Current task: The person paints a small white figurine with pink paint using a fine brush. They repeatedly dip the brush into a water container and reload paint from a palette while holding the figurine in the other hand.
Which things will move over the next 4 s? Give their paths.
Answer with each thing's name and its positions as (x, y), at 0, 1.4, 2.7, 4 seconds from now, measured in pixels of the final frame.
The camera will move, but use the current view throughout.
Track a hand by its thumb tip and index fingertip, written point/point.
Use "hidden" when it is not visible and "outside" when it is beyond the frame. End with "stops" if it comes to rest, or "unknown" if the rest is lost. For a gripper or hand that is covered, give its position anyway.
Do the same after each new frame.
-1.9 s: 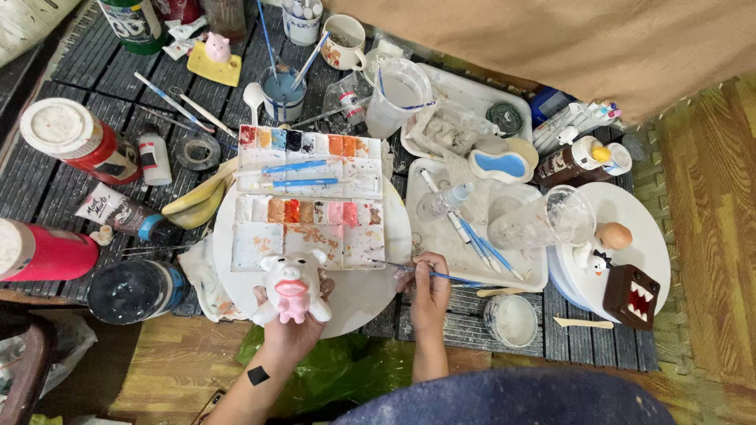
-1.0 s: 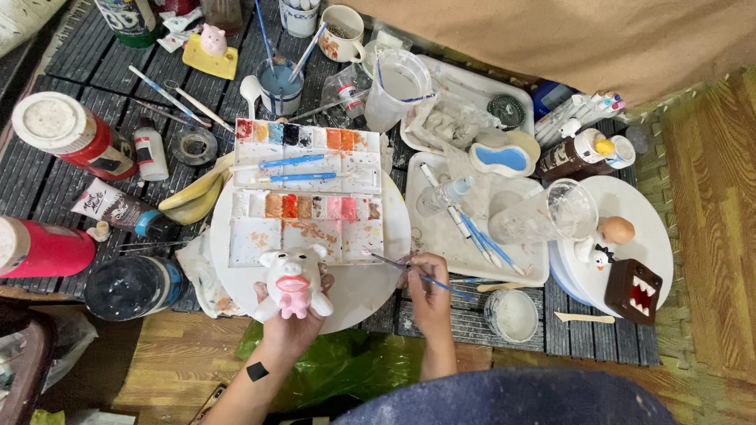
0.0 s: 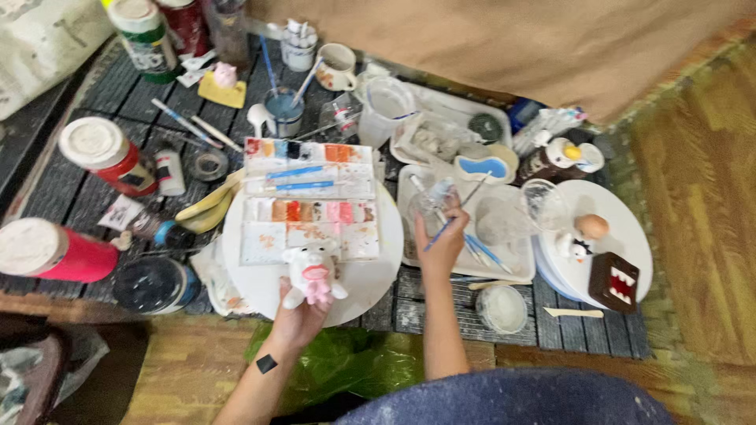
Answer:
white and pink pig figurine: (313, 274) (312, 282) (294, 279) (311, 294)
fine blue paintbrush: (458, 210) (366, 243) (366, 243) (357, 261)
small clear spray bottle: (435, 196) (435, 196) (381, 264) (441, 208)
left hand: (286, 271)/(315, 273) (277, 277)/(310, 274) (265, 279)/(294, 284) (271, 290)/(317, 276)
right hand: (421, 213)/(448, 213) (432, 226)/(463, 208) (383, 280)/(369, 245) (369, 240)/(367, 238)

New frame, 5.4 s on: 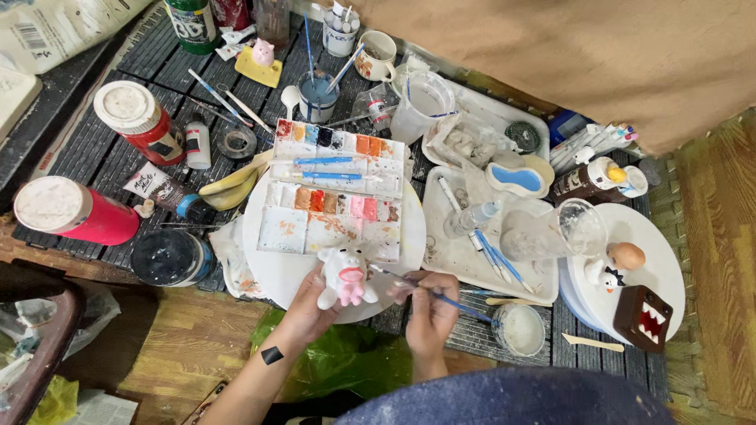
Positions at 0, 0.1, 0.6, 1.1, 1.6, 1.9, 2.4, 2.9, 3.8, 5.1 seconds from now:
fine blue paintbrush: (432, 294) (427, 291) (415, 280) (412, 277) (413, 275) (418, 275) (424, 279) (417, 273) (420, 269) (444, 267)
right hand: (421, 287)/(423, 283) (413, 286)/(417, 283) (405, 277)/(413, 261) (403, 277)/(410, 262) (405, 276)/(413, 260) (419, 269)/(424, 256) (413, 276)/(412, 273) (405, 270)/(403, 270) (414, 269)/(411, 264) (427, 265)/(429, 260)

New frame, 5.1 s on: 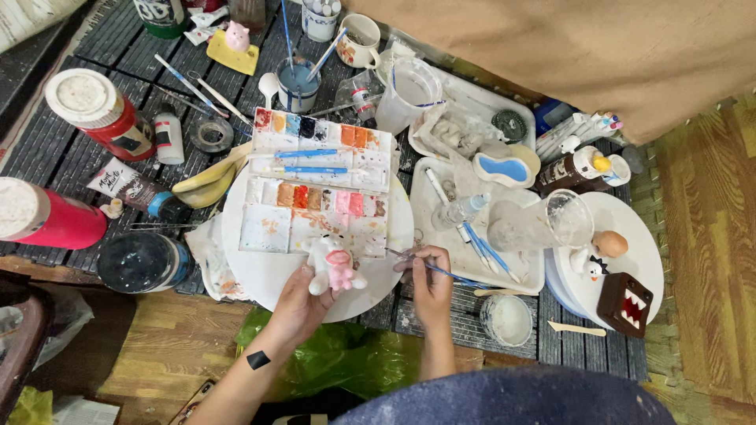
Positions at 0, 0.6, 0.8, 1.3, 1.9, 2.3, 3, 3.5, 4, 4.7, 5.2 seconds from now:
white and pink pig figurine: (334, 262) (331, 263) (331, 264) (334, 268) (343, 274) (346, 275) (348, 278) (347, 279) (351, 282) (308, 279) (247, 275)
fine blue paintbrush: (437, 269) (440, 272) (443, 266) (459, 266) (419, 269) (418, 267) (422, 260) (425, 259) (441, 257) (410, 288) (393, 318)
left hand: (304, 264)/(331, 251) (301, 263)/(330, 254) (302, 264)/(333, 254) (303, 263)/(336, 259) (314, 272)/(338, 255) (318, 277)/(345, 259) (326, 276)/(342, 254) (322, 277)/(340, 255) (336, 289)/(346, 257) (305, 316)/(295, 255) (229, 308)/(235, 246)
right hand: (416, 259)/(417, 254) (426, 262)/(427, 258) (428, 256)/(423, 254) (444, 256)/(440, 257) (394, 264)/(392, 259) (391, 261)/(389, 259) (394, 257)/(390, 257) (398, 256)/(392, 256) (426, 250)/(418, 251) (397, 282)/(397, 270) (378, 295)/(379, 280)

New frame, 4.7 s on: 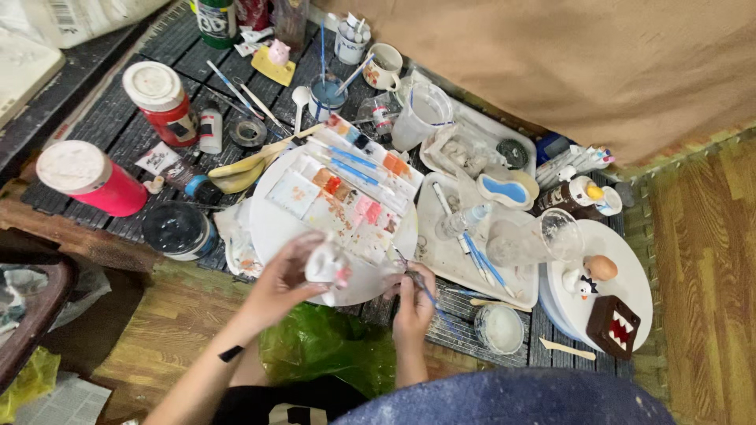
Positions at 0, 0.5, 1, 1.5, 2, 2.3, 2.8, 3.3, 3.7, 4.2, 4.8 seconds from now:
white and pink pig figurine: (328, 266) (276, 254) (298, 255) (316, 270) stops
fine blue paintbrush: (421, 284) (402, 310) (416, 290) (482, 273) (401, 120) (358, 94) hidden hidden hidden hidden hidden
brown egg-shaped figurine: (600, 268) (600, 268) (600, 268) (600, 268) (600, 268) (600, 268) (600, 268) (600, 268) (600, 268) (629, 284) (544, 300)
left hand: (327, 293)/(323, 239) (262, 276)/(274, 222) (276, 273)/(304, 226) (200, 292)/(186, 269) (210, 267)/(196, 267) (216, 263)/(207, 253) (293, 251)/(299, 239) (471, 323)/(490, 306) (536, 319)/(547, 301) (541, 308)/(550, 290) (549, 319)/(556, 262)
right hand: (409, 278)/(410, 267) (391, 288)/(392, 274) (408, 275)/(410, 257) (462, 259)/(459, 260) (396, 118)/(400, 119) (349, 99)/(357, 99) (370, 131)/(402, 103) (540, 331)/(557, 310) (612, 311)/(639, 302) (608, 291)/(658, 274) (519, 314)/(576, 299)

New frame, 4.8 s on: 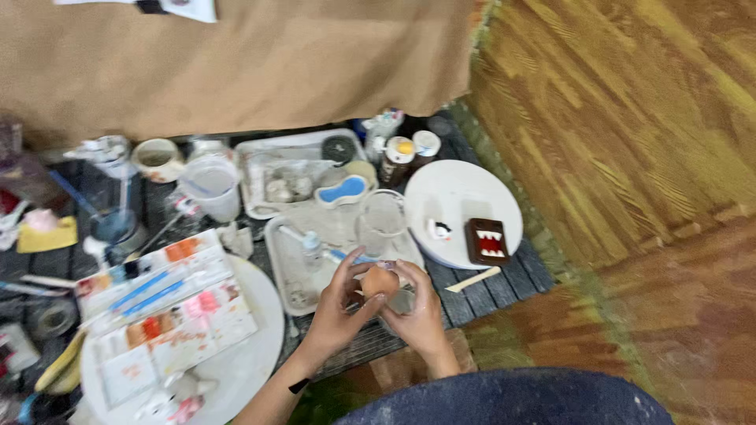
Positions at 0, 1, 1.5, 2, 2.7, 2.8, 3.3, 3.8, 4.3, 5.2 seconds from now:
brown egg-shaped figurine: (379, 282) (274, 347) (71, 401) (15, 407) (33, 374) (34, 368) (51, 368) (73, 359) (78, 355) (57, 352)
dark blue paintbrush: hidden hidden hidden hidden hidden hidden hidden hidden (115, 177) (87, 105)
left hand: (383, 300)/(364, 247) (266, 360)/(277, 331) (75, 423)/(54, 393) (20, 422)/(3, 405) (34, 385)/(34, 371) (35, 381)/(35, 370) (52, 379)/(49, 369) (77, 369)/(72, 361) (81, 365)/(72, 356) (62, 365)/(50, 355)
right hand: (376, 303)/(403, 263) (268, 375)/(286, 313) (285, 293)/(290, 272) (226, 273)/(223, 259) (161, 273)/(158, 257) (165, 267)/(161, 251) (160, 271)/(159, 259) (130, 232)/(120, 215) (106, 179)/(117, 181) (102, 137)/(105, 127)

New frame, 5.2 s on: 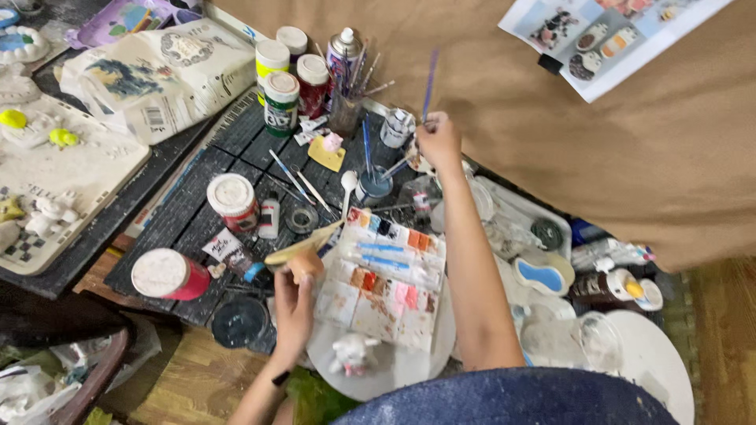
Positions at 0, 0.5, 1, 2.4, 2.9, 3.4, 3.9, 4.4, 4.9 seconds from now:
brown egg-shaped figurine: (305, 266) (346, 352) outside (337, 397) (371, 407) (433, 390) (434, 385) (450, 385) hidden
dark blue paintbrush: (428, 100) (552, 383) outside (457, 399) (462, 415) (459, 420) outside outside (529, 419)
round white turntable: (380, 323) (380, 323) (380, 323) (389, 326) (391, 323) stops
left hand: (306, 279)/(300, 264) (352, 376)/(340, 334) outside/(429, 407) (347, 415)/(327, 385) outside/(362, 394) (434, 412)/(434, 377) (434, 408)/(438, 366) (463, 414)/(471, 401) (476, 368)/(481, 352)
right hand: (417, 126)/(423, 121) (526, 358)/(510, 352) outside/(490, 418) (439, 370)/(458, 369) (456, 372)/(467, 382) (457, 386)/(470, 388) (472, 394)/(479, 393) (491, 389)/(501, 387) (518, 381)/(516, 374)

